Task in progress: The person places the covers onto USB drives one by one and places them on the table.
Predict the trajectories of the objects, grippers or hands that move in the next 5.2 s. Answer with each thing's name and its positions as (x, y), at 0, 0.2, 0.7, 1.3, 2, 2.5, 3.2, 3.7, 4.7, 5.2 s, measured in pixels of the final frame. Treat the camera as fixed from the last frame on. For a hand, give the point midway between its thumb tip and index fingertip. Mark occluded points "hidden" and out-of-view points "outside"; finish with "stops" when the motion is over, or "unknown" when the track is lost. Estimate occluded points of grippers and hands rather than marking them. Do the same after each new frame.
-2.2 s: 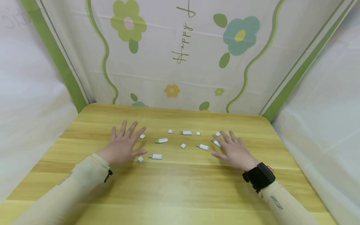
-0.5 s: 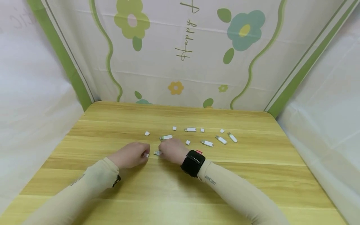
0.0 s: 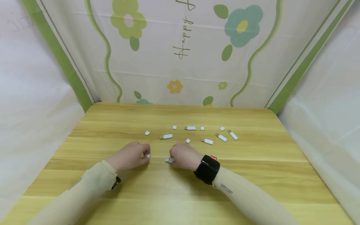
white USB cap: (148, 156) (150, 154) (160, 160) (170, 158) (177, 161) (178, 162) (179, 162) (179, 163) (177, 164) (178, 167)
white USB drive: (171, 160) (178, 161) (198, 155) (205, 155) (195, 161) (192, 162) (189, 162) (188, 163) (185, 164) (184, 166)
left hand: (147, 158) (152, 156) (161, 164) (170, 162) (177, 164) (179, 165) (181, 165) (181, 166) (179, 168) (180, 171)
right hand: (175, 163) (182, 165) (202, 161) (206, 159) (196, 165) (193, 166) (190, 166) (187, 166) (184, 168) (183, 169)

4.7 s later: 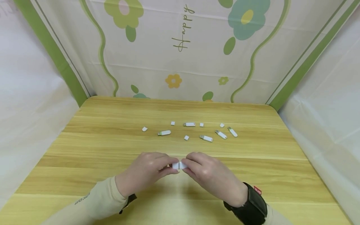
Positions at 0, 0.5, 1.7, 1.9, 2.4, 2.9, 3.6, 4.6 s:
white USB cap: (175, 166) (176, 168) (171, 168) (168, 161) (162, 133) (156, 121) (151, 118) (150, 119)
white USB drive: (183, 166) (183, 167) (177, 168) (174, 161) (166, 133) (159, 121) (155, 118) (155, 119)
left hand: (178, 169) (178, 172) (172, 171) (169, 164) (163, 137) (155, 124) (151, 120) (151, 121)
right hand: (182, 169) (182, 171) (177, 172) (175, 165) (167, 136) (160, 123) (156, 120) (156, 121)

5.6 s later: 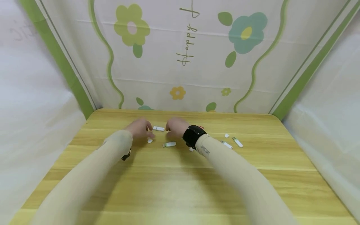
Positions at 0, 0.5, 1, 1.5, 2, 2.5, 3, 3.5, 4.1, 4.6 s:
rounded white USB cap: (150, 141) (151, 141) (152, 141) (153, 148) (162, 158) (176, 176) (182, 180) stops
white and green USB drive: (170, 144) (168, 145) (168, 146) (176, 153) (191, 169) (197, 176) (193, 181) (193, 181) (191, 180) (188, 181)
left hand: (152, 134) (149, 143) (151, 143) (153, 150) (162, 163) (178, 178) (183, 185) stops
right hand: (166, 134) (168, 148) (169, 149) (180, 156) (195, 173) (197, 180) (191, 186) (190, 186) (187, 186) (185, 187)

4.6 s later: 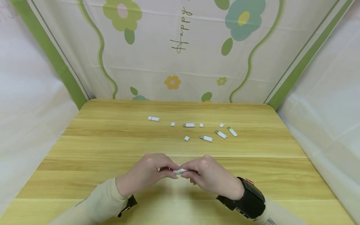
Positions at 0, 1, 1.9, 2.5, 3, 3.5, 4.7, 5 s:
rounded white USB cap: (177, 172) (173, 170) (167, 156) (155, 139) (148, 126) (147, 125) hidden hidden
white and green USB drive: (182, 171) (179, 169) (172, 157) (159, 139) (149, 126) (148, 125) (153, 127) (153, 127)
left hand: (178, 176) (176, 174) (165, 159) (155, 143) (147, 130) (147, 128) (158, 125) (168, 125)
right hand: (179, 177) (177, 176) (169, 160) (159, 142) (151, 130) (148, 127) (176, 119) (187, 125)

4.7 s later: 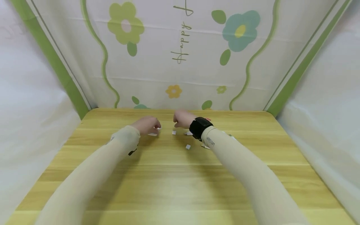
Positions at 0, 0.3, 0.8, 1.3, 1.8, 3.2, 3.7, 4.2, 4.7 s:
white USB cap: (174, 133) (174, 133) (176, 132) (177, 133) (177, 133) (185, 164) (184, 167) (186, 166) (187, 165)
white USB drive: (189, 133) (189, 133) (190, 133) (189, 133) (192, 133) (193, 164) stops
left hand: (159, 132) (169, 132) (175, 134) (173, 135) (174, 136) (183, 165) stops
right hand: (177, 126) (187, 132) (191, 135) (189, 136) (194, 136) (194, 168) (193, 169) stops

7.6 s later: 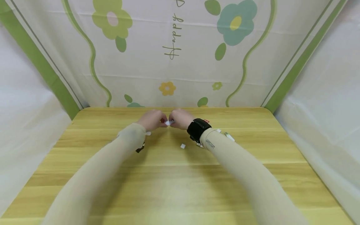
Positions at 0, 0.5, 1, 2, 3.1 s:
left hand: (166, 126) (165, 128) (165, 128) (181, 144) (183, 153)
right hand: (170, 125) (169, 127) (169, 127) (193, 134) (205, 151)

